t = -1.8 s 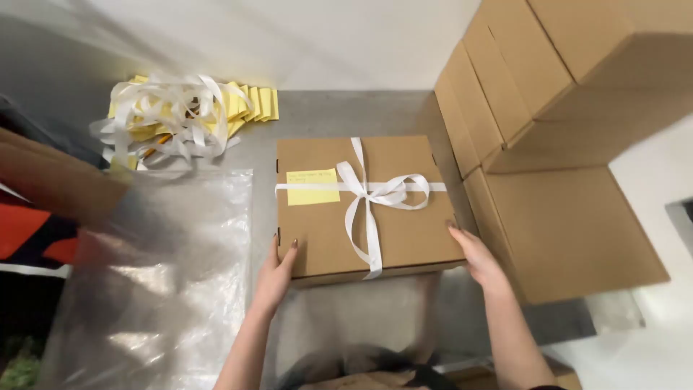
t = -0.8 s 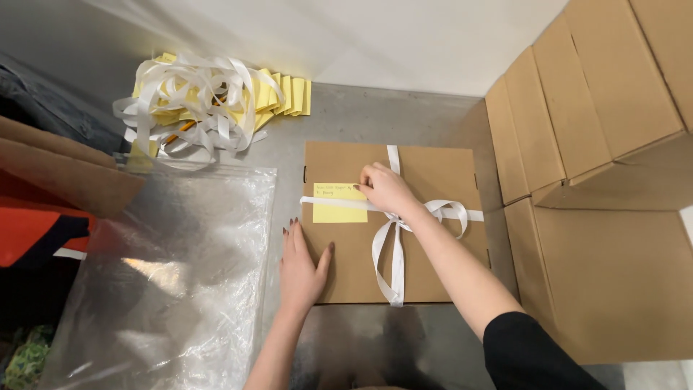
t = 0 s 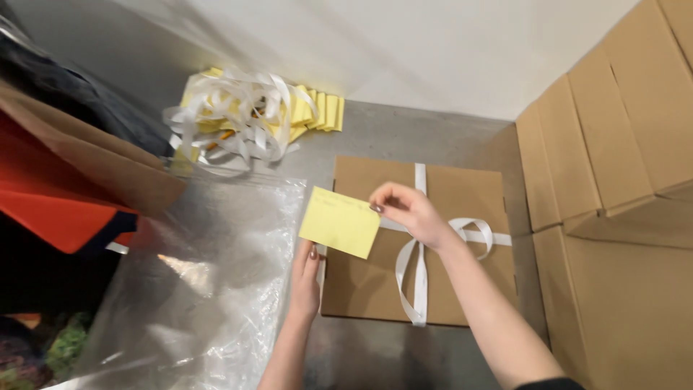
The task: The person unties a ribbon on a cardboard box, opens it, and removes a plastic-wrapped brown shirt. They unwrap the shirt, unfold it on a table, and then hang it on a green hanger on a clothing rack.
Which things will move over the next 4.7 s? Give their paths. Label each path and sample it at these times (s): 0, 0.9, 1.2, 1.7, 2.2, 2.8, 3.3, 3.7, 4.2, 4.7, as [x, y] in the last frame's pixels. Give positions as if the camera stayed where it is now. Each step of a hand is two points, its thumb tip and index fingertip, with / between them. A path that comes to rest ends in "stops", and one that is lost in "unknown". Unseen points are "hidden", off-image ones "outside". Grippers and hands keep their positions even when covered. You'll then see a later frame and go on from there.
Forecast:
white ribbon: [420, 238] [420, 238] [420, 238] [423, 242] [432, 245] [413, 241] [414, 257] [409, 232] [407, 233] [393, 219]
yellow paper note: [340, 223] [294, 92] [298, 98] stops
left hand: [316, 246]/[315, 220] [284, 110]/[286, 94] [325, 155]/[318, 129] [404, 280]/[389, 275] [383, 264]/[385, 278] [150, 184]/[167, 146] [372, 253]/[376, 229] [386, 237]/[381, 220] [400, 234]/[386, 236] [355, 234]/[345, 229]
right hand: [374, 209]/[374, 206] [432, 210]/[423, 202] [453, 224]/[449, 216] [436, 268]/[444, 255] [439, 271]/[442, 264] [406, 272]/[407, 282] [513, 354]/[510, 370] [576, 366]/[554, 364] [423, 267]/[429, 231] [447, 228]/[453, 233]

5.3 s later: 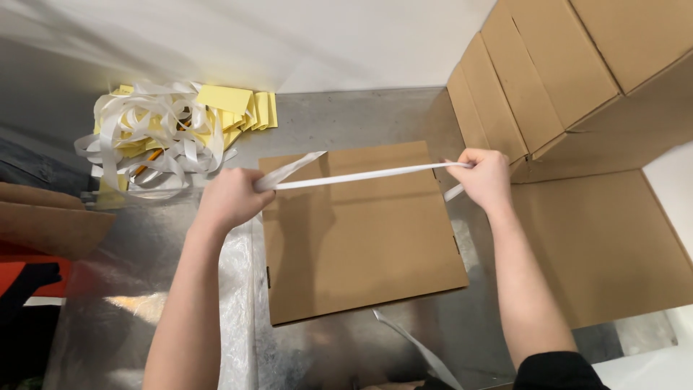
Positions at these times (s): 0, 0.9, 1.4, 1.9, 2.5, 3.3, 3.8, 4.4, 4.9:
cardboard mailer box: [357, 227] [357, 227] [357, 227] [357, 227] [357, 227] [358, 224] [391, 189] [434, 154] [355, 209]
white ribbon: [352, 177] [340, 164] [334, 118] [355, 84] [333, 124] stops
left hand: [276, 197]/[262, 197] [190, 148]/[209, 183] [139, 44]/[169, 111] [245, 61]/[231, 46] [256, 209]/[240, 202] [284, 250]/[274, 247] [297, 237]/[294, 231] [359, 206]/[376, 207] [241, 206]/[272, 195]
right hand: [449, 169]/[457, 174] [487, 170]/[477, 194] [499, 137]/[483, 163] [465, 90]/[472, 75] [440, 179]/[449, 172] [426, 220]/[445, 218] [498, 179]/[490, 178] [410, 107]/[445, 66] [255, 258]/[256, 223]

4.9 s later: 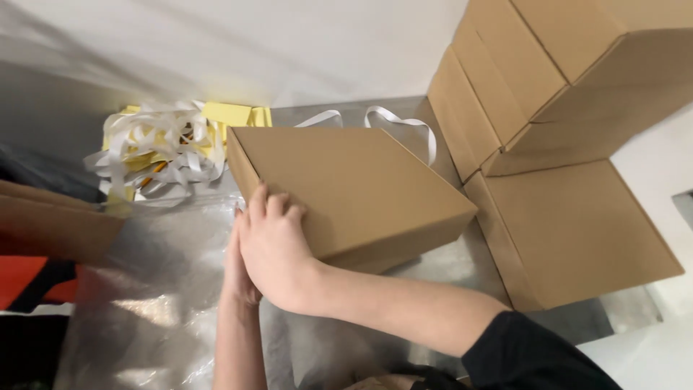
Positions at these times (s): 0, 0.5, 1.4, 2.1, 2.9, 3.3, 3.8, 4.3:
cardboard mailer box: [341, 195] [333, 218] [337, 214] [340, 205] [347, 174] [342, 141] [328, 108] [328, 108]
left hand: [240, 193]/[268, 188] [271, 220]/[277, 224] [286, 281]/[273, 278] [273, 253]/[258, 257] [184, 125]/[235, 183] [261, 100]/[195, 71] [272, 149]/[246, 117] [298, 197]/[275, 194]
right hand: [254, 238]/[253, 209] [428, 227]/[447, 219] [421, 232]/[433, 241] [430, 223]/[444, 238] [528, 98]/[493, 95] [419, 83]/[472, 51] [398, 123]/[414, 80] [379, 188]/[397, 161]

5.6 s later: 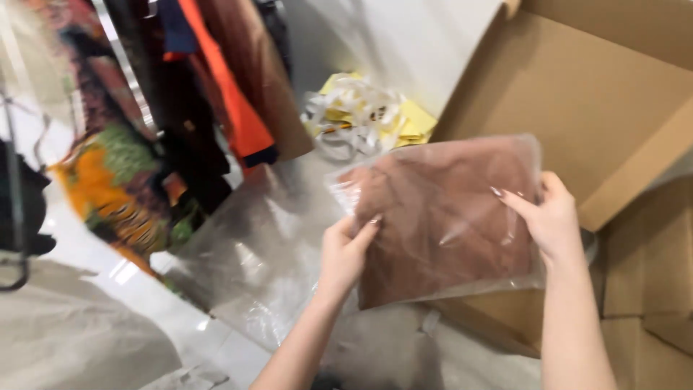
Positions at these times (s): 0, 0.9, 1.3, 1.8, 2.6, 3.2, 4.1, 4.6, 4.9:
cardboard mailer box: [574, 163] [574, 163] [574, 163] [527, 182] [537, 249] [506, 275] [676, 285] outside outside
plastic-wrapped brown shirt: [444, 222] [271, 247] [290, 239] stops
left hand: [377, 221]/[380, 229] [283, 287]/[252, 265] [337, 240]/[319, 219] [452, 120]/[424, 116] [408, 214]/[403, 194] [345, 308]/[390, 269] [446, 172]/[434, 190] [464, 128]/[443, 152] [466, 120]/[443, 147]
right hand: [499, 194]/[520, 186] [312, 250]/[311, 216] [463, 193]/[466, 172] [629, 197]/[636, 206] [572, 286]/[580, 282] outside/[573, 361] outside outside outside

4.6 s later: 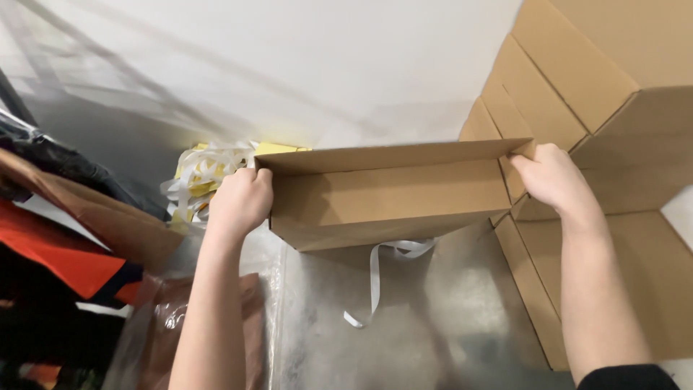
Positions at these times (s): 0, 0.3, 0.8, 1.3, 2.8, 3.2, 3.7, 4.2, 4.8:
cardboard mailer box: [390, 195] [387, 190] [380, 200] [387, 199] [363, 268] [358, 261] [331, 234] [454, 284] [629, 331]
left hand: [259, 175]/[264, 196] [259, 167]/[261, 193] [278, 180]/[275, 192] [292, 179]/[271, 166] [302, 321]/[287, 311] [288, 312]/[287, 287] [247, 313]/[238, 282] [365, 353]/[352, 303] [562, 384]/[510, 335]
right hand: [515, 155]/[523, 179] [517, 157]/[533, 169] [512, 172]/[516, 186] [497, 170]/[505, 144] [456, 297]/[460, 284] [472, 290]/[471, 270] [491, 288]/[492, 261] outside/[645, 369] outside

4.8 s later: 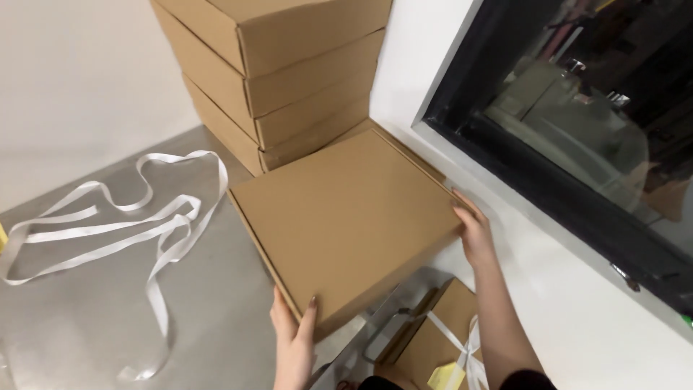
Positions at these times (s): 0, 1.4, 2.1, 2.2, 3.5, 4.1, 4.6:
cardboard mailer box: [346, 225] [358, 178] [362, 184] [362, 182] [331, 177] stops
left hand: [312, 303]/[276, 287] [357, 203]/[324, 216] [345, 219]/[325, 226] [347, 218]/[324, 225] outside outside outside
right hand: [455, 208]/[454, 191] [421, 169]/[424, 183] [417, 168]/[435, 187] [416, 168]/[434, 188] [178, 373]/[161, 363] outside outside

